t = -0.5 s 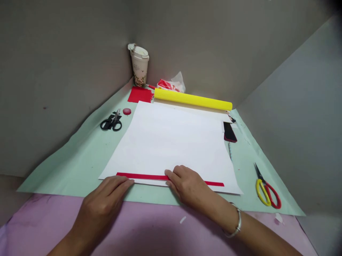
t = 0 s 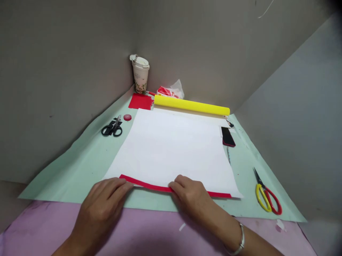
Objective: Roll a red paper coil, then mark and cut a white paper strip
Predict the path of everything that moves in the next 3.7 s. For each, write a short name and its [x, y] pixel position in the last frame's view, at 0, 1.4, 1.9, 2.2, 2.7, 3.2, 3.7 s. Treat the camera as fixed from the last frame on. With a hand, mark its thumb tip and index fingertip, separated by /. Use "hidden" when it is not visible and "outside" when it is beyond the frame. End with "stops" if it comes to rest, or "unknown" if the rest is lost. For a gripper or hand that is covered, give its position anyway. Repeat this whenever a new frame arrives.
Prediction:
large white paper sheet: [174, 151] [183, 189] [188, 186] [183, 185] [178, 182] stops
long red paper strip with white back: [172, 190] [262, 228] [259, 225] [257, 224] [255, 222] [247, 219] [240, 227]
left hand: [126, 191]/[132, 185] [121, 197]/[141, 188] [111, 187]/[130, 178] [108, 188]/[128, 180] [105, 201]/[125, 194] [101, 206]/[121, 195] [108, 184]/[119, 173]
right hand: [174, 190]/[171, 191] [243, 239]/[221, 221] unknown

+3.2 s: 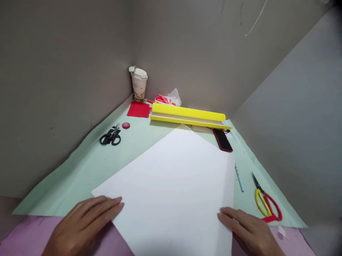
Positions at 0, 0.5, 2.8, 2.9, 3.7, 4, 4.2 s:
large white paper sheet: [175, 188] [177, 189] [170, 167] [171, 166] [172, 160] [172, 160] [176, 161]
long red paper strip with white back: [248, 228] [242, 236] [235, 192] [235, 185] [236, 178] [245, 171] [236, 138]
left hand: [99, 218]/[120, 206] [107, 195]/[118, 183] unknown
right hand: [232, 243]/[221, 217] [231, 244]/[217, 223] [229, 189]/[218, 185] [226, 181]/[216, 178] [256, 180]/[247, 168] [262, 169]/[257, 160] [243, 156]/[244, 145]

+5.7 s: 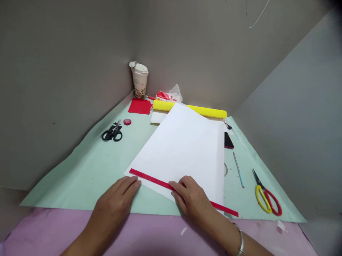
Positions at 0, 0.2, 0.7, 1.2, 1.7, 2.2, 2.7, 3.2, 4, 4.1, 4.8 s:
long red paper strip with white back: [179, 190] [179, 190] [179, 191] [179, 191] [179, 192] [178, 193] [178, 193] [176, 191] [171, 191] stops
left hand: [130, 190]/[140, 183] [130, 191]/[140, 183] [132, 190]/[140, 183] [132, 192]/[140, 184] [132, 193]/[140, 184] [134, 192]/[142, 185] [143, 193]/[147, 181] [141, 191]/[144, 179] [136, 186]/[138, 175] [137, 186]/[139, 174] [141, 179]/[143, 171]
right hand: [176, 192]/[169, 183] [175, 192]/[169, 184] [175, 193]/[169, 184] [175, 193]/[169, 184] [175, 194]/[169, 185] [170, 200]/[168, 187] [170, 200]/[167, 186] [182, 196]/[176, 190] [184, 197]/[178, 196] [184, 199]/[179, 198] [183, 200]/[182, 202]

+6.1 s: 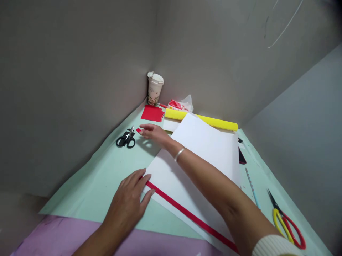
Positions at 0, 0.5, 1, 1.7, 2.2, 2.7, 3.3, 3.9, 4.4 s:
long red paper strip with white back: [183, 210] [185, 211] [186, 211] [185, 211] [185, 210] [185, 211] [185, 211] [184, 206] [182, 199]
small red paper coil: [139, 131] [164, 169] [161, 172] stops
right hand: [140, 134]/[139, 129] [165, 174]/[162, 163] [162, 177]/[160, 167] [163, 177]/[161, 167] [163, 177]/[161, 168] [164, 177]/[161, 167] [164, 177]/[161, 167] [164, 179]/[161, 167] [162, 180]/[160, 167]

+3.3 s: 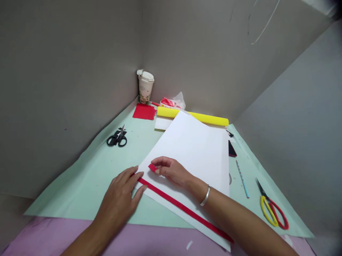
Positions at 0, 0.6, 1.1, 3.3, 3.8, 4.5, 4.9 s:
large white paper sheet: [186, 164] [186, 164] [186, 164] [177, 167] [186, 166] stops
long red paper strip with white back: [177, 204] [176, 199] [174, 193] [214, 253] [181, 199] [182, 204] [180, 203]
small red paper coil: [153, 168] [153, 168] [152, 169] hidden [141, 130] stops
left hand: [143, 184]/[142, 174] [142, 184]/[142, 177] [142, 184]/[142, 177] [142, 232]/[162, 227] [140, 189]/[148, 183] [125, 193]/[142, 175] [152, 213]/[153, 188]
right hand: [155, 173]/[152, 164] [155, 175]/[152, 164] [153, 176]/[152, 164] [212, 142]/[207, 140] [197, 163]/[193, 152] [209, 227]/[201, 211] [210, 231]/[202, 212]

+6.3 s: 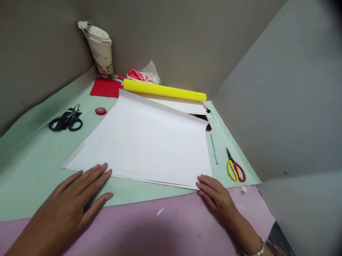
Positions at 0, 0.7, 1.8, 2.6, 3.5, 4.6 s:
long red paper strip with white back: [150, 179] [143, 181] [143, 183] stops
left hand: [108, 197]/[113, 170] [108, 199]/[110, 172] [96, 195]/[89, 173] [96, 196]/[85, 173] stops
right hand: [202, 191]/[196, 184] [180, 197]/[172, 183] [182, 200]/[173, 189] [174, 196]/[167, 188] [141, 190]/[129, 186] [142, 191]/[128, 186]

